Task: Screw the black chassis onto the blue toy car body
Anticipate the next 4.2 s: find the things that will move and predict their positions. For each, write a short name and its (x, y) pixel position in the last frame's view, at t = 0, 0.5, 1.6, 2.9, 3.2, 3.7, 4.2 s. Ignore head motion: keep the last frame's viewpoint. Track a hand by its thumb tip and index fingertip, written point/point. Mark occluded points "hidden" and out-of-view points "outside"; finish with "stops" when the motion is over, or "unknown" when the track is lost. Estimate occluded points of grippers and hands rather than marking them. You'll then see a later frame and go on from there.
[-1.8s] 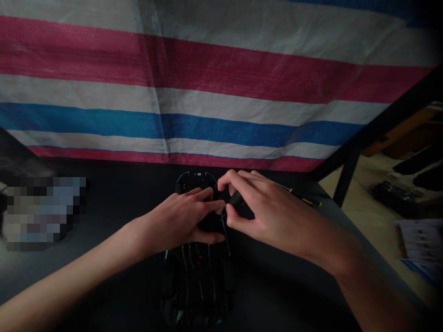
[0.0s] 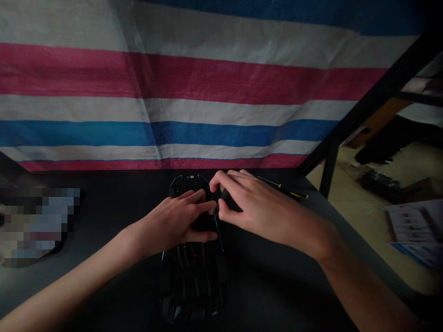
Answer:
black toy car chassis: (192, 253) (191, 255) (191, 257) (190, 249) (188, 251) (190, 253) (189, 243)
black-handled screwdriver: (224, 197) (223, 192) (223, 215) (223, 216) (223, 216) (228, 214) (230, 203)
left hand: (216, 238)/(217, 210) (213, 238)/(211, 216) (213, 227)/(212, 220) (211, 216)/(207, 219) (209, 217)/(207, 221) (207, 219)/(212, 213) (177, 191)/(173, 173)
right hand: (218, 200)/(212, 197) (228, 192)/(220, 180) (217, 209)/(205, 205) (216, 211)/(206, 208) (216, 211)/(205, 208) (221, 206)/(211, 203) (227, 206)/(221, 204)

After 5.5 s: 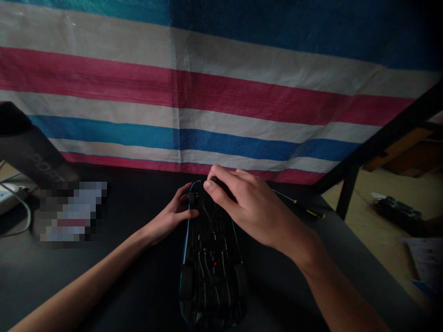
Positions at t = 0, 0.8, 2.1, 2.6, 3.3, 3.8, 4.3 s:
black toy car chassis: (211, 249) (211, 253) (211, 257) (211, 258) (211, 255) stops
black-handled screwdriver: (216, 186) (199, 200) (196, 209) (197, 214) (197, 205) (199, 209) (197, 210)
left hand: (198, 210)/(194, 183) (198, 212)/(199, 190) (198, 214)/(199, 191) (198, 213)/(196, 186) (198, 213)/(200, 189) (198, 213)/(198, 187) (197, 213)/(197, 186)
right hand: (204, 186)/(210, 194) (186, 204)/(190, 204) (191, 211)/(182, 206) (188, 214)/(182, 213) (191, 209)/(184, 207) (189, 212)/(188, 213) (188, 212)/(183, 208)

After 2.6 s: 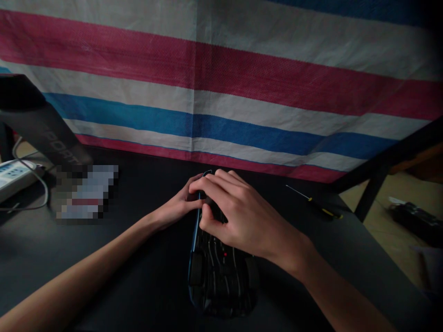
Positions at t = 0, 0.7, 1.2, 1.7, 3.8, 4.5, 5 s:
black-handled screwdriver: (210, 203) (211, 194) (214, 198) (211, 199) (211, 201) (214, 195) (214, 196)
right hand: (202, 203)/(194, 200) (205, 198)/(198, 195) (203, 200)/(201, 202) (202, 200)/(196, 196) (201, 197)/(195, 193) (204, 195)/(194, 189) (203, 196)/(194, 189)

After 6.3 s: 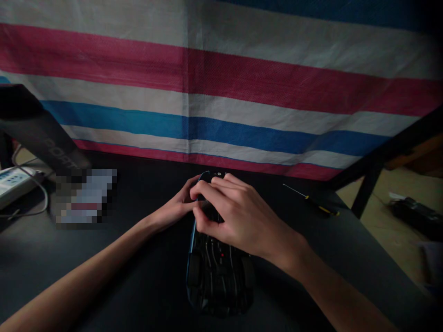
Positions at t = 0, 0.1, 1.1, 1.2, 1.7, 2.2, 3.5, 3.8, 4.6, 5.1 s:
black-handled screwdriver: (205, 207) (208, 202) (206, 204) (206, 204) (206, 204) (209, 202) (207, 202) (207, 197) (205, 199) (206, 192)
left hand: (205, 204)/(205, 177) (205, 204)/(204, 177) (204, 205)/(206, 179) (204, 205)/(206, 178) (204, 205)/(209, 185) (206, 203)/(208, 178) (204, 204)/(208, 185) (204, 204)/(206, 178) (205, 203)/(208, 184) unknown
right hand: (198, 207)/(193, 202) (201, 204)/(193, 200) (199, 205)/(189, 200) (199, 204)/(191, 198) (198, 202)/(187, 195) (200, 203)/(190, 191) (199, 200)/(190, 192) (199, 200)/(191, 190) (198, 199)/(191, 194) (197, 197)/(189, 186)

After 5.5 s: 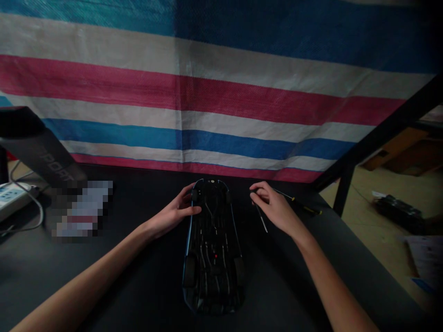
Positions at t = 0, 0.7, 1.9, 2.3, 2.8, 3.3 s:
black toy car chassis: (213, 243) (216, 241) (215, 242) (220, 241) (222, 244) (220, 261)
blue toy car body: (211, 243) (214, 241) (211, 242) (195, 243) stops
black-handled screwdriver: (260, 208) (254, 223) hidden hidden hidden hidden
right hand: (252, 194)/(250, 191) (245, 206)/(247, 207) (198, 193)/(211, 178) (193, 192)/(207, 177) (194, 190)/(205, 175) (193, 227)/(198, 189)

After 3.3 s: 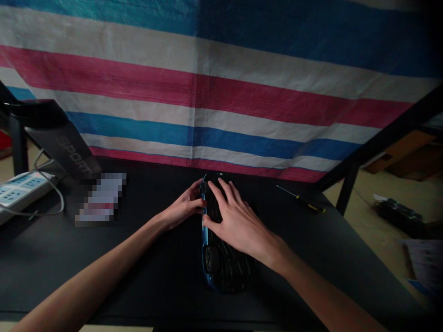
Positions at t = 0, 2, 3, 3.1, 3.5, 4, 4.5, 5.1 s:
black toy car chassis: (231, 249) (263, 231) stops
blue toy car body: (206, 235) (221, 232) stops
right hand: (206, 217)/(210, 183) (276, 212)/(265, 204) (277, 216)/(270, 203) stops

